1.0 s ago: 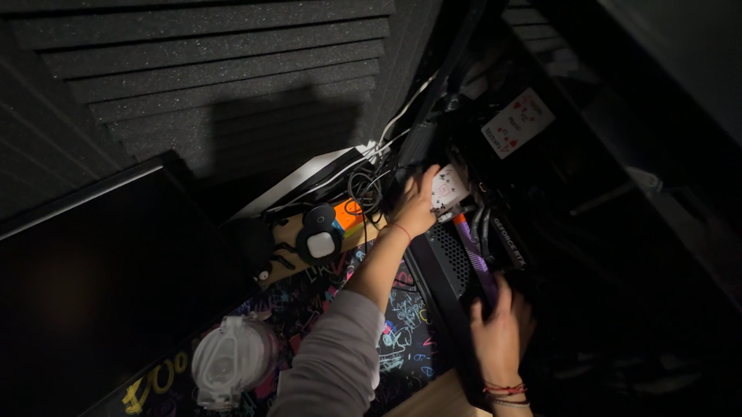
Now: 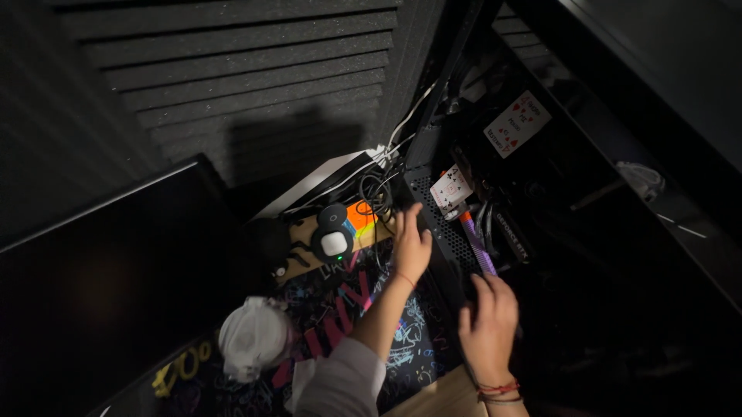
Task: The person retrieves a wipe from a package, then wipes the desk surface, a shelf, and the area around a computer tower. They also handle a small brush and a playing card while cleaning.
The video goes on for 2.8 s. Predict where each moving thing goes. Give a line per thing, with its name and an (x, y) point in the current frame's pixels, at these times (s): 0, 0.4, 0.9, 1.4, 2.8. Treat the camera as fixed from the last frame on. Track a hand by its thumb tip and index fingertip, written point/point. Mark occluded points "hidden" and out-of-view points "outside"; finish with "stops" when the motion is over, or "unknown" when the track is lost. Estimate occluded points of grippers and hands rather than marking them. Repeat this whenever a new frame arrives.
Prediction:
left hand: (424, 234)/(421, 206) (404, 334)/(417, 306) outside outside outside
right hand: (469, 308)/(477, 277) (421, 363)/(412, 334) outside outside outside

